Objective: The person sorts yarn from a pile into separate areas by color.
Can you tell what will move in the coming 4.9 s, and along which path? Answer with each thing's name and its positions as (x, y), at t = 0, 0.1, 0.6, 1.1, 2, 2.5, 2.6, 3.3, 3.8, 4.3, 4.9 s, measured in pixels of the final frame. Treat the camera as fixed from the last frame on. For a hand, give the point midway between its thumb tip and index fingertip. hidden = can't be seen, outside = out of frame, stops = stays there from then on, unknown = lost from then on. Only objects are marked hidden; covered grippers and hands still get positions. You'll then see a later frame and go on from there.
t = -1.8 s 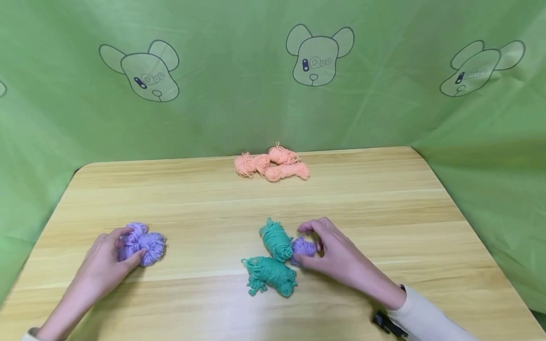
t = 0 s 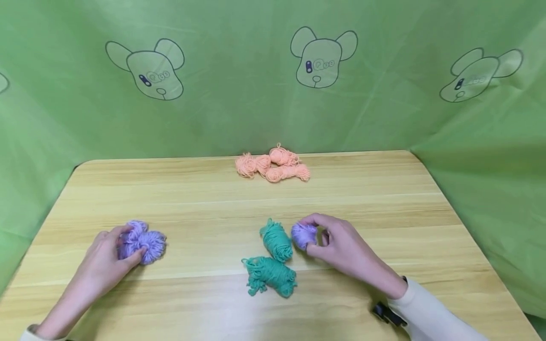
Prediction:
small purple yarn ball: (304, 235) (301, 232) (279, 221) (246, 218) (189, 220) (175, 223) (173, 224) (163, 222) (155, 223) stops
right hand: (316, 236) (313, 233) (292, 220) (259, 217) (203, 218) (191, 221) (189, 220) (179, 218) (174, 219) stops

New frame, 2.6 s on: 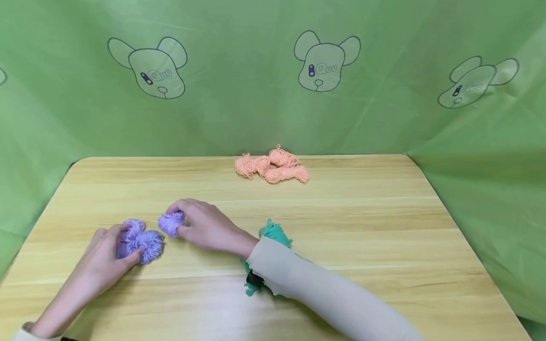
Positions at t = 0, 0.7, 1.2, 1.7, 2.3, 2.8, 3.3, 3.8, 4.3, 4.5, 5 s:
small purple yarn ball: (171, 224) (161, 221) stops
compact green yarn bundle: (276, 233) (276, 233) (276, 233) (276, 233) (276, 233) (276, 233) (276, 233) (276, 233) (276, 233) (286, 242) (292, 242)
left hand: (152, 235) (151, 235) (151, 235) (151, 235) (150, 235) (152, 235) (153, 237) (156, 234) (161, 233) (174, 235) (228, 251)
right hand: (188, 220) (177, 217) (172, 218) (169, 221) (171, 222) (191, 220) (221, 221) (260, 222) (281, 228) (285, 231) (286, 238)

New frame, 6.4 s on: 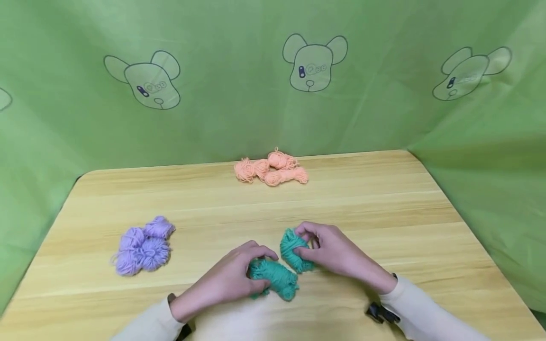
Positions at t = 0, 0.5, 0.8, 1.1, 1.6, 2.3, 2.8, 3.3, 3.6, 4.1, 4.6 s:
compact green yarn bundle: (296, 250) (305, 250) (321, 244) (335, 236) (364, 225) (399, 226) (410, 227) stops
frayed green yarn bundle: (273, 278) (273, 278) (273, 278) (274, 277) (275, 277) (279, 279) (281, 280) (305, 261) (321, 251) (359, 240) (386, 232)
left hand: (286, 271) (287, 273) (287, 273) (287, 272) (287, 273) (287, 277) (289, 280) (312, 260) (330, 251) (365, 242) (389, 238)
right hand: (306, 246) (317, 243) (333, 235) (349, 228) (378, 216) (412, 217) (424, 218) (426, 218) (428, 222) stops

